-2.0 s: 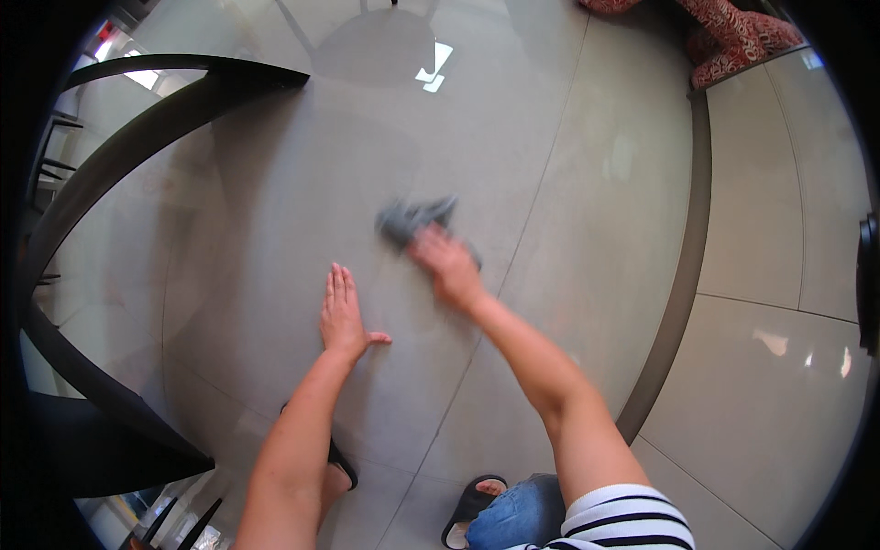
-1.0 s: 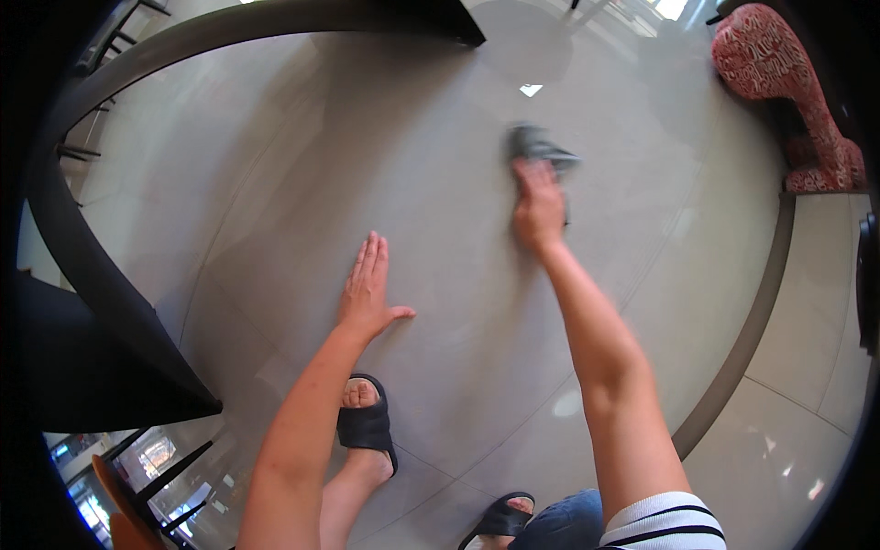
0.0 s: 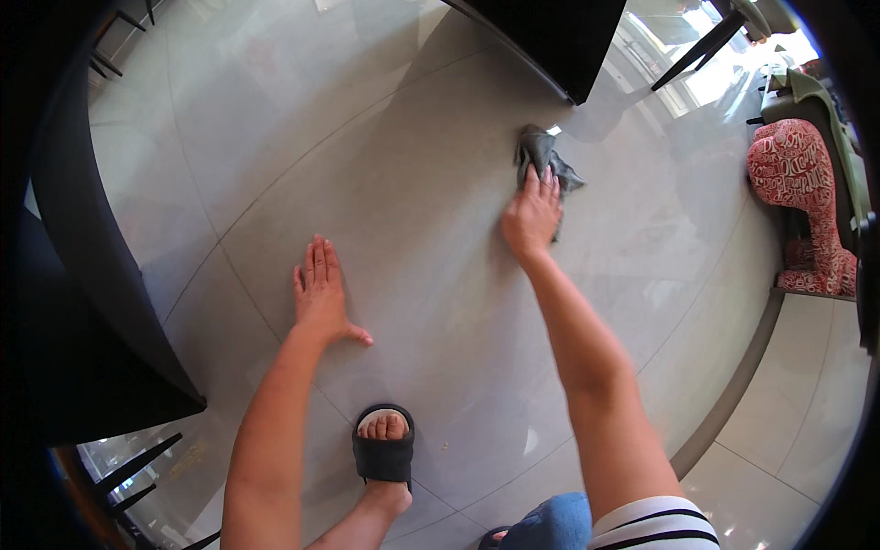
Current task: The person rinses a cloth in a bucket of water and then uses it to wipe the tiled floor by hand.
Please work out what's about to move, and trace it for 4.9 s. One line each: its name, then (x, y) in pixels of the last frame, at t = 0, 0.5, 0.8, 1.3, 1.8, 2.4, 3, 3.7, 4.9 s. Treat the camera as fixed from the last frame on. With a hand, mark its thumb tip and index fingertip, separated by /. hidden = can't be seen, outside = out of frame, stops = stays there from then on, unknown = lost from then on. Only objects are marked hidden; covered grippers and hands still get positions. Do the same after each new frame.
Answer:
gray cleaning cloth: (545, 161) (528, 129) (424, 136) (408, 131) (537, 185) (527, 306) (516, 250) (290, 259) (237, 349)
left hand: (363, 346)/(320, 244) (361, 350)/(318, 247) (356, 352)/(311, 251) (364, 348)/(323, 245) (361, 344)/(328, 252) (389, 363)/(378, 321) (332, 396)/(309, 357) (299, 396)/(267, 357) (242, 406)/(223, 376)
right hand: (511, 203)/(520, 173) (496, 156)/(516, 133) (460, 174)/(442, 148) (420, 179)/(411, 155) (559, 224)/(547, 202) (549, 338)/(540, 314) (508, 289)/(510, 262) (334, 288)/(312, 275) (281, 350)/(256, 357)

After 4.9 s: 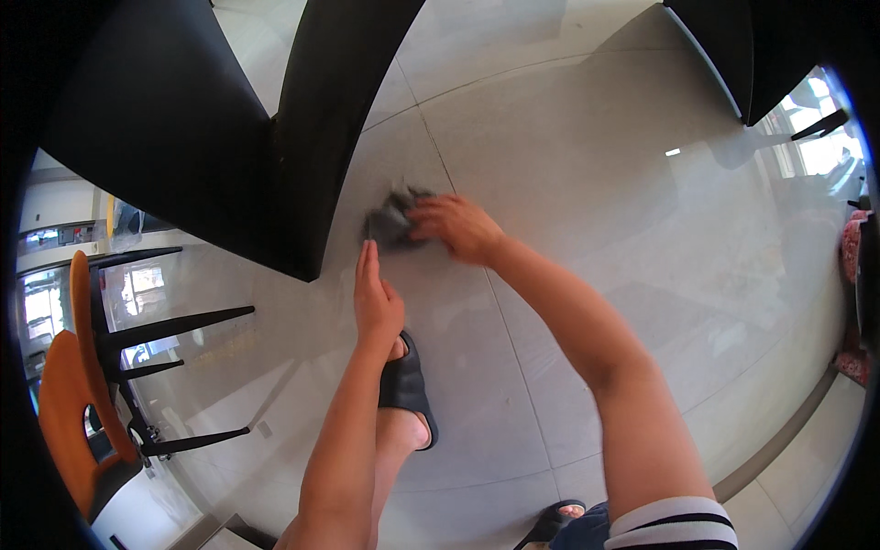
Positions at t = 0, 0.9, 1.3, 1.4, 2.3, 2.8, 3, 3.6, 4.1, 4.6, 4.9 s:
gray cleaning cloth: (397, 220) (562, 268) (527, 330) (535, 384) (727, 275) (607, 382) (707, 306) (741, 304) (639, 389) (638, 390) (731, 380)
left hand: (379, 283)/(371, 242) (456, 300)/(465, 251) (452, 304)/(459, 249) (449, 304)/(455, 247) (584, 345)/(609, 280) (579, 356)/(604, 276) (576, 355)/(601, 274) (599, 354)/(633, 280) (597, 358)/(636, 286) (602, 341)/(640, 294) (630, 372)/(671, 345)
right hand: (450, 237)/(418, 235) (599, 284)/(580, 272) (570, 359)/(547, 356) (579, 396)/(556, 394) (719, 317)/(719, 298) (629, 400)/(620, 391) (681, 346)/(688, 325) (719, 325)/(734, 308) (651, 414)/(650, 400) (636, 421)/(633, 409) (712, 415)/(721, 398)

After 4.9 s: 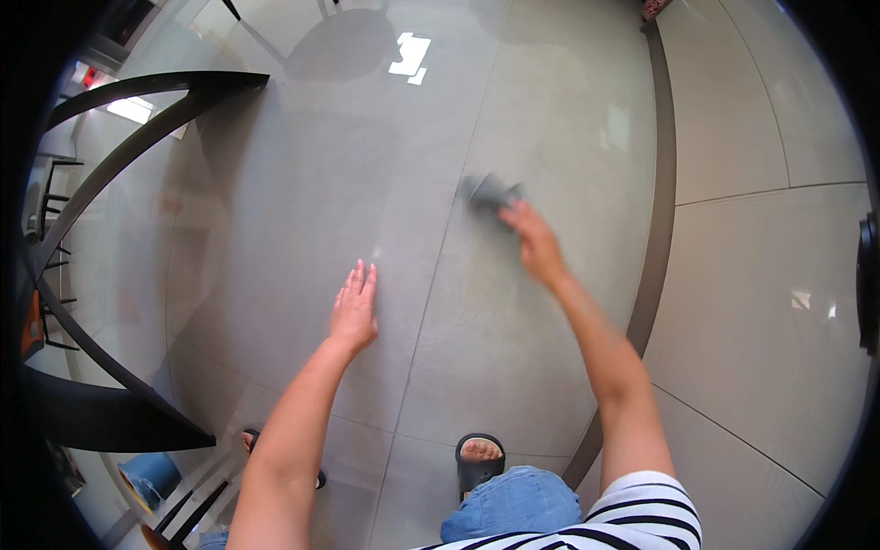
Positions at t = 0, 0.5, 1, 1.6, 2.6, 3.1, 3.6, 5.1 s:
gray cleaning cloth: (491, 197) (437, 328) (468, 320) (524, 309) (605, 362) (530, 357) (458, 356) (554, 427)
left hand: (367, 318)/(372, 266) (393, 321)/(413, 278) (399, 338)/(421, 296) (409, 364)/(426, 291) (417, 359)/(438, 284) (404, 355)/(421, 279) (407, 357)/(425, 281) unknown
right hand: (523, 239)/(502, 220) (481, 332)/(461, 329) (487, 348)/(468, 336) (519, 355)/(511, 330) (581, 371)/(606, 352) (545, 383)/(542, 358) (479, 385)/(462, 369) (520, 449)/(529, 430)

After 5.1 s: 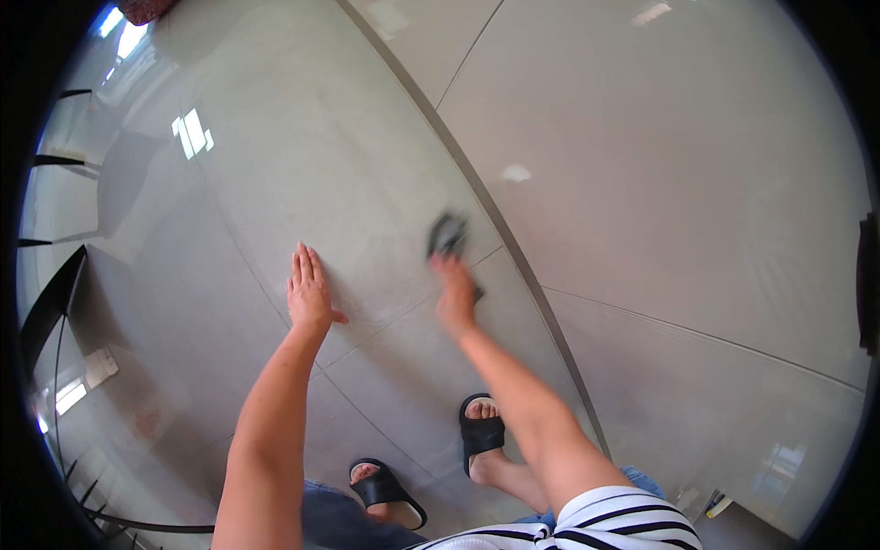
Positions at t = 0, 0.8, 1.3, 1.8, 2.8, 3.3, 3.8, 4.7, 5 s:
gray cleaning cloth: (448, 239) (458, 303) (491, 340) (496, 351) (501, 350) (503, 291) (445, 240) (304, 233) (305, 406)
right hand: (445, 287)/(429, 263) (480, 348)/(466, 320) (482, 378)/(477, 352) (486, 389)/(480, 365) (485, 388)/(482, 365) (484, 337)/(485, 310) (438, 287)/(433, 261) (323, 272)/(299, 252) (340, 398)/(321, 408)

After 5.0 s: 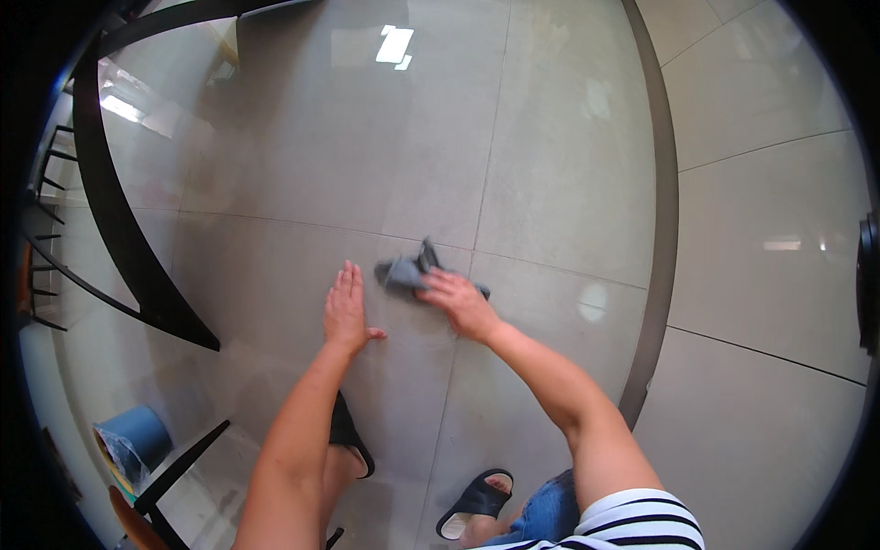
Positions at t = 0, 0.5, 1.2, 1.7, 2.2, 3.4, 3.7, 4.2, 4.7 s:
gray cleaning cloth: (414, 272) (383, 231) (384, 217) (335, 298) (301, 379) (289, 348) (320, 384) (308, 295) (382, 242)
left hand: (381, 337)/(352, 266) (373, 344)/(340, 283) (333, 380)/(311, 354) (309, 410)/(255, 384) (313, 409)/(255, 384) (318, 403)/(259, 379) (317, 404)/(257, 380) (313, 404)/(254, 379) (325, 381)/(323, 380)
right hand: (451, 296)/(427, 287) (417, 256)/(396, 245) (415, 237)/(393, 222) (368, 302)/(338, 300) (323, 354)/(301, 365) (310, 333)/(290, 341) (356, 381)/(328, 385) (356, 315)/(324, 314) (435, 271)/(401, 265)

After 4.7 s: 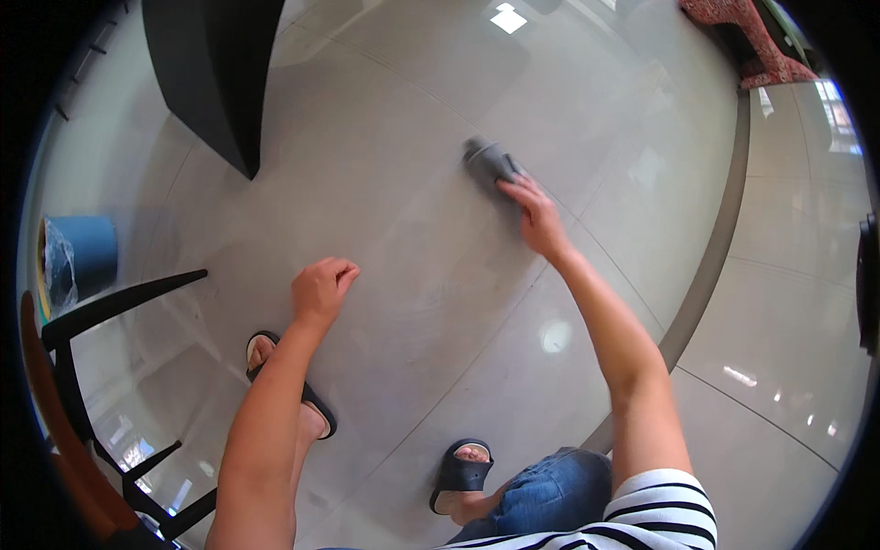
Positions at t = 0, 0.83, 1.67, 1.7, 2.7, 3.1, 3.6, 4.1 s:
gray cleaning cloth: (492, 165) (464, 183) (414, 99) (416, 99) (554, 233) (471, 348) (497, 335) (555, 249)
left hand: (353, 273)/(350, 272) (360, 275)/(335, 192) (365, 277)/(340, 192) (368, 276)/(343, 191) (383, 271)/(384, 206) (459, 275)/(492, 233) (465, 307)/(500, 235) (466, 309)/(503, 235)
right hand: (524, 218)/(501, 195) (470, 183)/(488, 180) (426, 111)/(418, 89) (426, 114)/(416, 93) (558, 262)/(550, 243) (501, 347)/(487, 337) (517, 340)/(505, 331) (563, 273)/(558, 257)

